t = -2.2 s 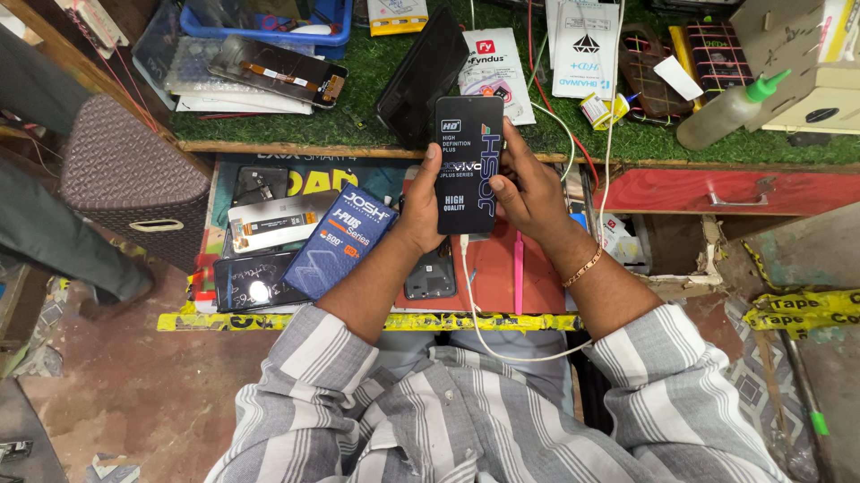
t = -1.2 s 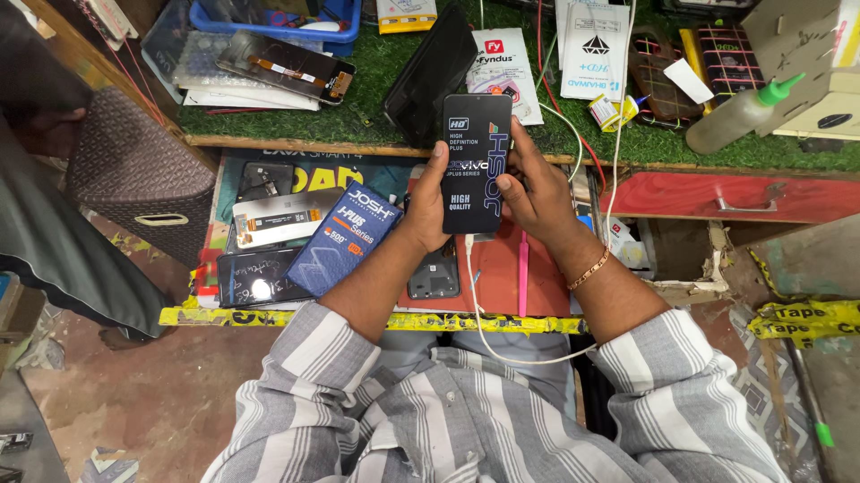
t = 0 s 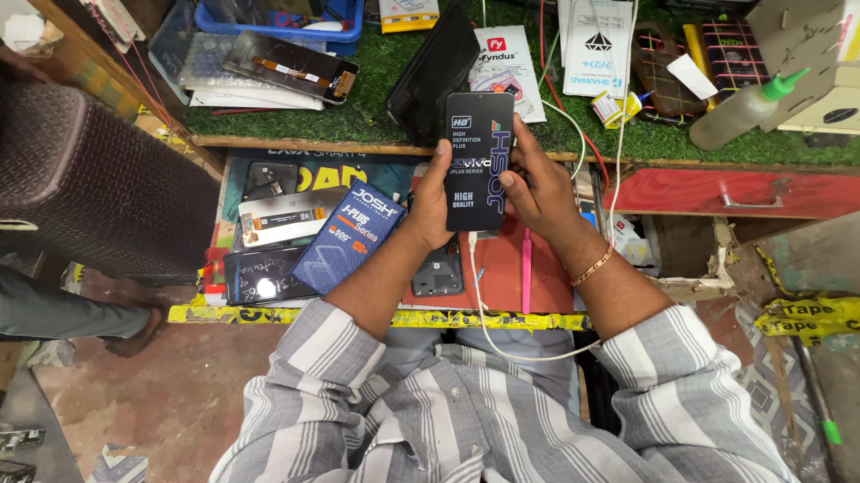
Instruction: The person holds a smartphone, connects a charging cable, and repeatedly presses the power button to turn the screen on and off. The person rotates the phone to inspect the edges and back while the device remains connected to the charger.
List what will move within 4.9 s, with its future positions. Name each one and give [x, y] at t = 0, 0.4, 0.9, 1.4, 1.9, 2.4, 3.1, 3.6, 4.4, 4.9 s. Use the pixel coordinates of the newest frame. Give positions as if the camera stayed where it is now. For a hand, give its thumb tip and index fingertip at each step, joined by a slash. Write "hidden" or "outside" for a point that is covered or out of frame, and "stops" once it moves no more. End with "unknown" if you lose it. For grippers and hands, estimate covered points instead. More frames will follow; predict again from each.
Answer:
right hand: [500, 172]/[519, 112] [501, 172]/[519, 114] [499, 170]/[517, 112] [500, 173]/[516, 116] [499, 171]/[516, 113] [515, 143]/[523, 100] [524, 139]/[485, 135] [505, 171]/[493, 129] [496, 183]/[489, 137] [485, 190]/[490, 140]

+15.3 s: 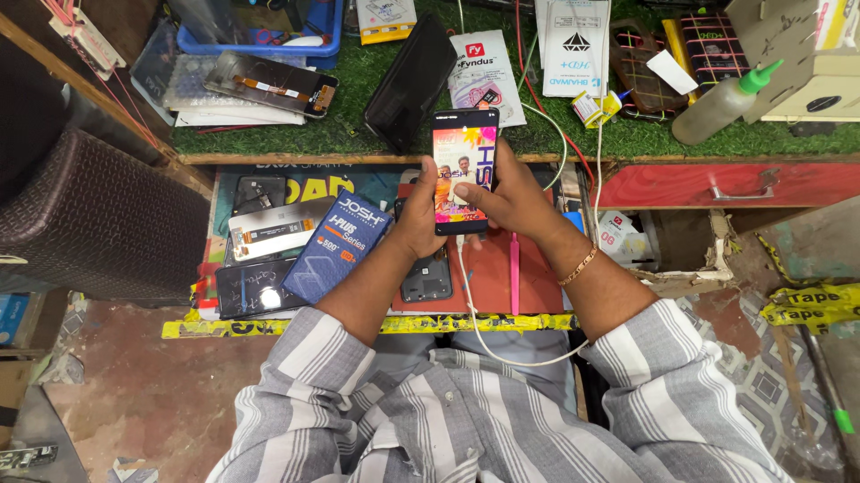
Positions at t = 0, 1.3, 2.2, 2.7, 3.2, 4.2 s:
black smartphone with printed screen film: [464, 172] [449, 164] stops
left hand: [420, 159]/[481, 166] [402, 153]/[472, 154] [407, 151]/[465, 149] [405, 151]/[473, 158] [403, 152]/[474, 163] [403, 149]/[475, 152]
right hand: [460, 187]/[471, 143] [463, 174]/[469, 125] [456, 193]/[475, 132] [518, 147]/[517, 123] [483, 468]/[459, 462] [503, 134]/[505, 106]

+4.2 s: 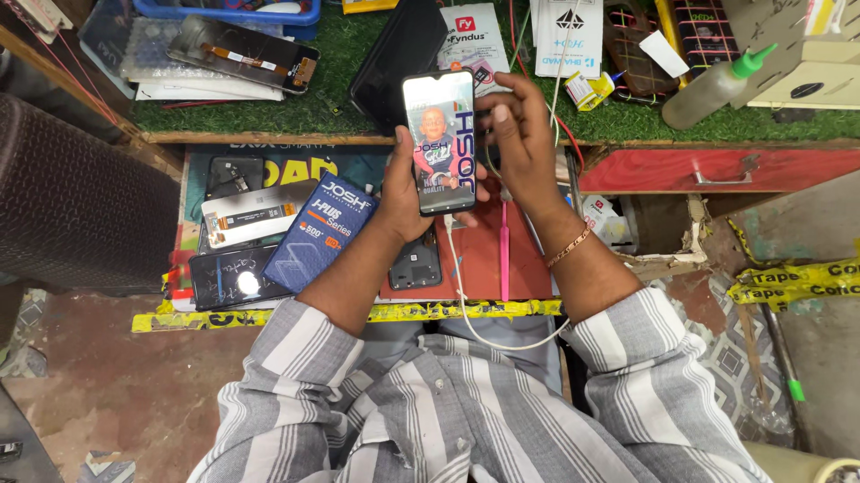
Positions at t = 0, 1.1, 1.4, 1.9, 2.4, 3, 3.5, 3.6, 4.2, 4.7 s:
black smartphone with printed screen film: [442, 142] [452, 149] [451, 149] [454, 150] [452, 146] [427, 124] [429, 124] [433, 124] [424, 123] [390, 125]
white charging cable: [511, 347] [511, 347] [511, 347] [511, 347] [511, 347] [511, 347] [511, 347] [511, 347] [518, 338] [523, 324]
left hand: [394, 129]/[469, 135] [407, 130]/[475, 141] [408, 129]/[474, 138] [412, 129]/[476, 136] [412, 130]/[475, 134] [413, 140]/[441, 122] [431, 153]/[432, 100] [442, 156]/[430, 98] [445, 147]/[422, 102] [421, 146]/[383, 100]
right hand: [501, 117]/[502, 86] [485, 141]/[495, 94] [484, 141]/[495, 94] [484, 142]/[497, 94] [483, 138]/[492, 90] [443, 208]/[458, 104] [441, 218]/[454, 108] [443, 218]/[453, 110] [451, 210]/[453, 114] [450, 183]/[458, 166]

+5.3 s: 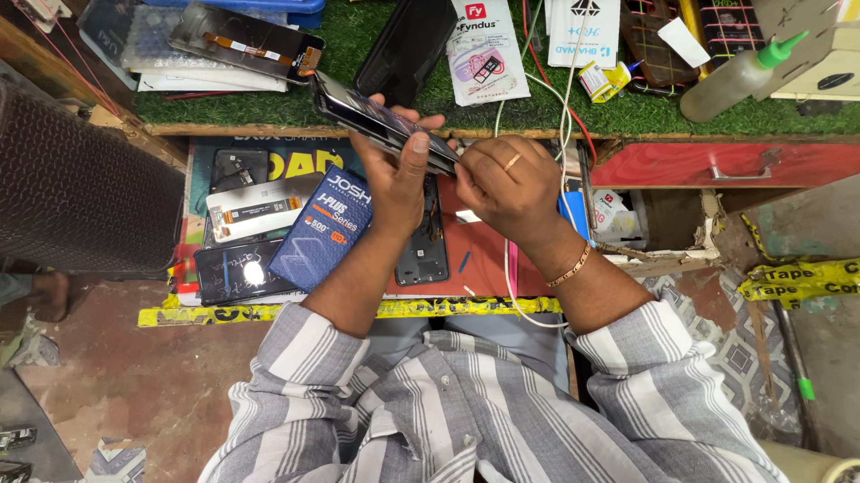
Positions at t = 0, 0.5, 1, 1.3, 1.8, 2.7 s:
black smartphone with printed screen film: [384, 125] [384, 126] [388, 130] [389, 130] [402, 130] [426, 128]
left hand: [424, 137]/[378, 98] [418, 138]/[375, 101] [430, 144]/[379, 101] [430, 147]/[382, 101] [439, 188]/[398, 106] [461, 195]/[424, 116]

